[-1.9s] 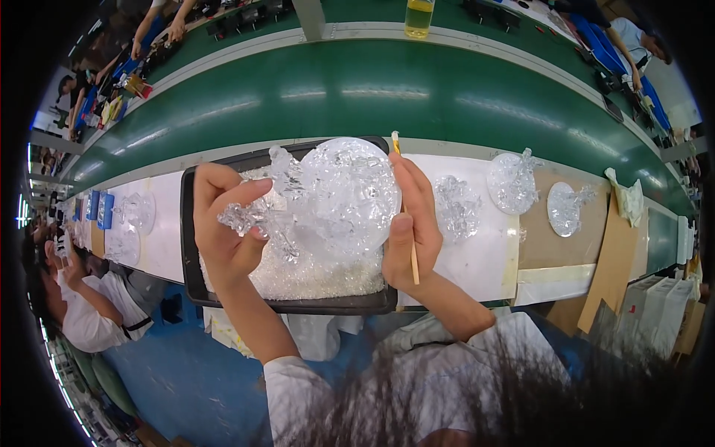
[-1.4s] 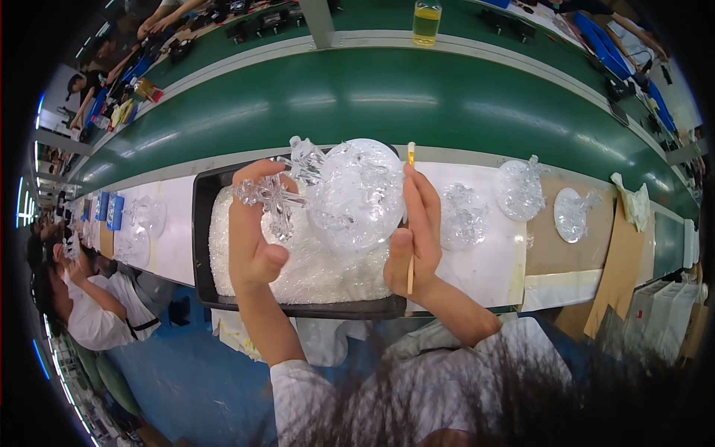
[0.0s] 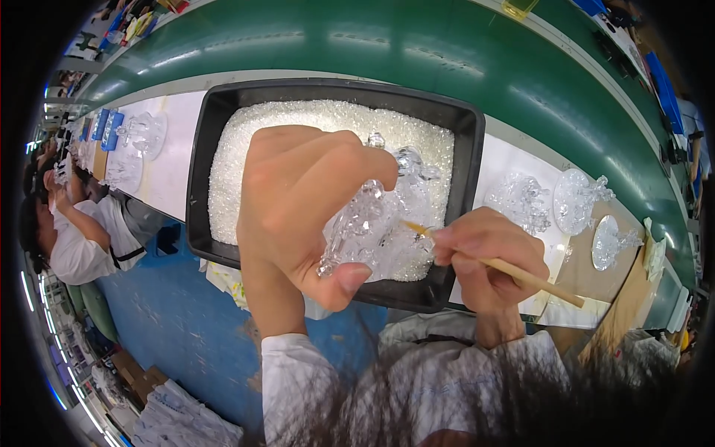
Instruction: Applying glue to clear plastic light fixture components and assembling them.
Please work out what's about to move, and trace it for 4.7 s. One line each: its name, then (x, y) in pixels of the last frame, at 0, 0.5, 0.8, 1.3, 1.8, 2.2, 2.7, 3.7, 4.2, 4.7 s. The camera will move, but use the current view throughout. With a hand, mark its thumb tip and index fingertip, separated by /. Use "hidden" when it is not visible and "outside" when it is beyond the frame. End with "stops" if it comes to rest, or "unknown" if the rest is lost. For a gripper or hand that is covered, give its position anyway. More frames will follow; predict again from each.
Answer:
clear plastic cross ornament on round base: (382, 221) (378, 224) (383, 222) (377, 234) (354, 241) (351, 236) (344, 238) (331, 207) (333, 201) (357, 205)
small wooden glue brush: (492, 263) (488, 258) (519, 237) (517, 217) (518, 231) (517, 229) (520, 221) (505, 221) (500, 220) (515, 223)
left hand: (397, 306)/(357, 186) (402, 306)/(361, 190) (380, 288)/(366, 173) (352, 298)/(352, 187) (250, 310)/(294, 192) (242, 307)/(283, 196) (242, 302)/(269, 194) (215, 205)/(244, 112) (216, 179)/(253, 99) (260, 203)/(280, 114)
right hand: (457, 260)/(462, 245) (459, 254)/(468, 234) (509, 238)/(515, 226) (534, 219)/(549, 199) (520, 221)/(532, 206) (511, 223)/(525, 211) (506, 208)/(522, 194) (484, 211)/(507, 199) (497, 212)/(487, 199) (519, 229)/(545, 221)

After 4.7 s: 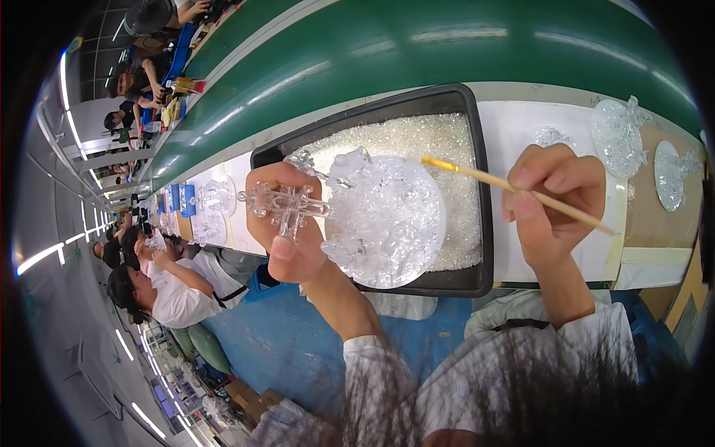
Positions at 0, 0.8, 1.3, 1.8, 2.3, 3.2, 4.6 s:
clear plastic cross ornament on round base: (363, 217) (373, 214) (380, 207) (372, 212) (362, 193) (355, 188) (365, 178)
small wooden glue brush: (516, 190) (450, 269) (460, 262) (467, 265) (465, 253) (436, 268) (463, 282)
left hand: (277, 238)/(288, 166) (306, 264)/(312, 179) (322, 248)/(324, 171) (310, 266)/(307, 180) (301, 216)/(292, 157) (294, 231)/(264, 168) (290, 216)/(275, 153)
right hand: (526, 195)/(548, 178) (457, 281)/(456, 277) (460, 268)/(463, 260) (465, 280)/(466, 270) (459, 264)/(462, 257) (441, 284)/(440, 284) (460, 306)/(462, 301)

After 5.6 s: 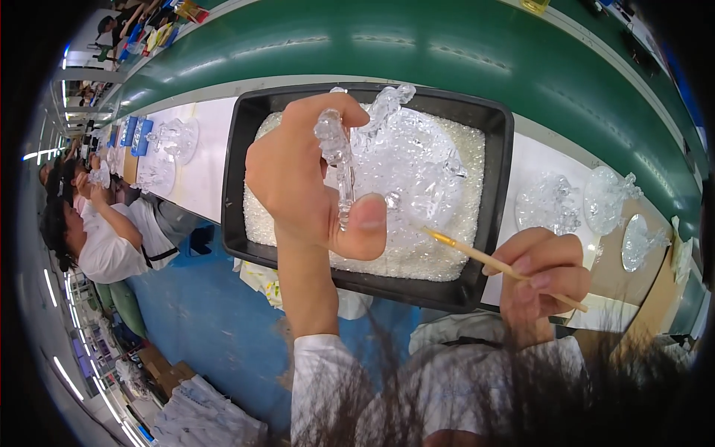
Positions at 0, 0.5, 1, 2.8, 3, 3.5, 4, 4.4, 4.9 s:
clear plastic cross ornament on round base: (393, 165) (397, 151) (443, 89) (437, 200) (443, 198) (431, 208) (419, 198) (422, 196) (439, 203)
small wooden glue brush: (503, 268) (547, 253) (525, 202) (557, 255) (561, 264) (553, 276) (549, 281) (543, 277) (533, 264)
left hand: (397, 189)/(336, 102) (358, 135)/(325, 83) (355, 120)/(284, 70) (394, 243)/(396, 205) (395, 252)/(390, 218) (364, 256)/(335, 219) (316, 226)/(287, 157) (325, 226)/(292, 157) (362, 239)/(350, 184)
right hand: (517, 292)/(529, 278) (576, 247)/(575, 223) (525, 191)/(502, 152) (588, 272)/(603, 257) (590, 281)/(603, 266) (578, 302)/(585, 290) (572, 296)/(576, 288) (571, 306)/(579, 289) (557, 287)/(571, 277)

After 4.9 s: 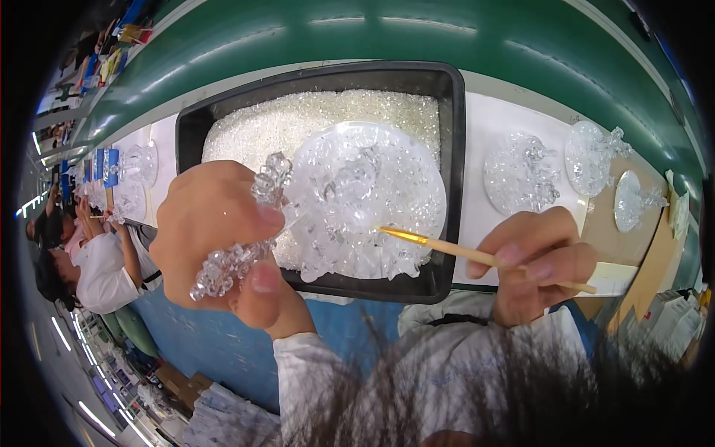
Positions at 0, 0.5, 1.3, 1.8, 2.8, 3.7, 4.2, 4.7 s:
clear plastic cross ornament on round base: (352, 206) (347, 208) (348, 212) (361, 202) (359, 210) (358, 210) (359, 247) (351, 268)
small wooden glue brush: (485, 258) (478, 258) (477, 263) (487, 246) (472, 256) (470, 243) (504, 217) (499, 226)
left hand: (268, 264)/(252, 207) (273, 265)/(254, 210) (293, 274)/(284, 219) (307, 260)/(292, 207) (308, 264)/(292, 199) (300, 263)/(284, 201) (269, 279)/(284, 220) (265, 285)/(292, 236)
right hand: (518, 284)/(536, 270) (486, 278)/(503, 270) (479, 270)/(492, 271) (485, 264)/(504, 264) (457, 270)/(478, 272) (472, 274)/(490, 277) (546, 215)/(544, 191) (537, 219)/(531, 192)

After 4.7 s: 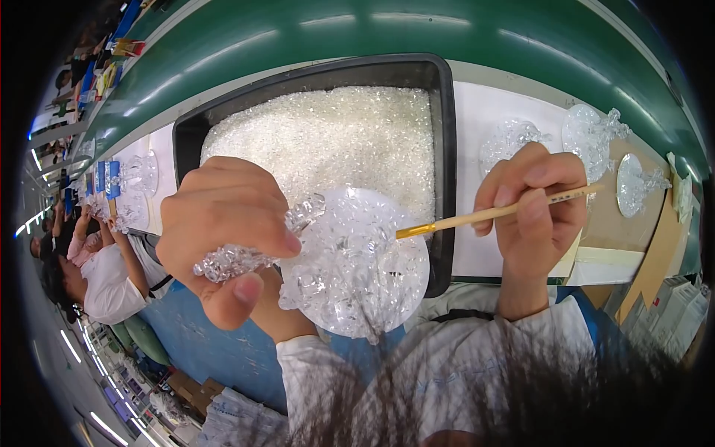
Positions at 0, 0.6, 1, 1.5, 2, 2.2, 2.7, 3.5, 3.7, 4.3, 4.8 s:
clear plastic cross ornament on round base: (344, 261) (345, 263) (327, 266) (268, 217) (213, 243) (182, 282) (164, 283) hidden hidden (273, 174) (585, 249)
small wooden glue brush: (495, 212) (500, 210) (515, 216) (447, 227) (550, 259) (544, 239) (540, 251) (552, 237) (550, 234) (596, 243) (638, 285)
left hand: (260, 282)/(283, 232) (261, 292)/(280, 243) (249, 281)/(261, 232) (195, 243)/(202, 192) (138, 215)/(142, 167) (116, 184)/(122, 141) (124, 137)/(128, 111) (177, 52)/(175, 35) (170, 66)/(165, 52) (186, 235)/(173, 176) (587, 257)/(601, 241)
right hand: (534, 203)/(526, 176) (538, 210)/(535, 187) (539, 218)/(549, 197) (452, 275)/(463, 269) (546, 261)/(545, 262) (556, 264)/(555, 269) (553, 269)/(553, 275) (560, 271)/(561, 274) (553, 267)/(560, 272) (597, 269)/(591, 260) (633, 318)/(631, 296)

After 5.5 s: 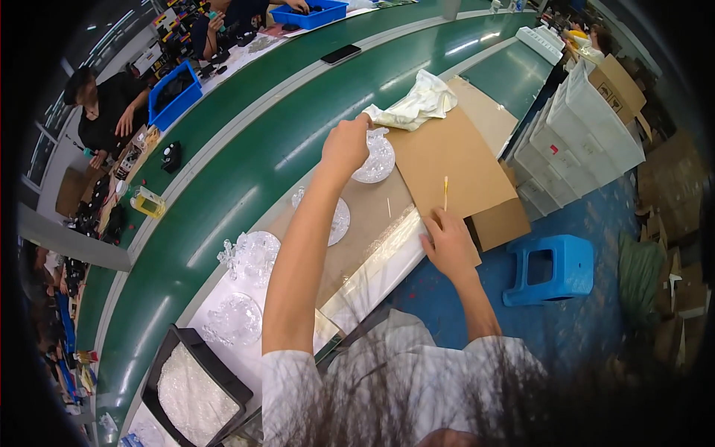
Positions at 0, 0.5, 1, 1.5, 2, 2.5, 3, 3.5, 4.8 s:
small wooden glue brush: (446, 198) (467, 185) (470, 173) (421, 146) (477, 168) (481, 159) (454, 104) (462, 154) (464, 174)
clear plastic cross ornament on round base: (333, 219) (333, 219) (322, 217) (325, 220) (389, 209) (426, 186) (419, 179) stops
brown cardboard sheet: (452, 162) (450, 145) (455, 139) (447, 142) (458, 127) stops
left hand: (359, 140)/(364, 127) (356, 137)/(359, 112) (328, 187)/(312, 171) (311, 210)/(303, 200) (370, 191)/(375, 185) (423, 158)/(425, 153) (392, 188)/(388, 175) (369, 186)/(346, 170) (280, 218)/(256, 197)
right hand: (426, 233)/(427, 217) (449, 210)/(450, 198) (450, 194)/(452, 184) (408, 172)/(406, 166) (454, 191)/(455, 182) (462, 179)/(463, 169) (446, 122)/(445, 115) (444, 183)/(453, 165) (431, 205)/(453, 182)

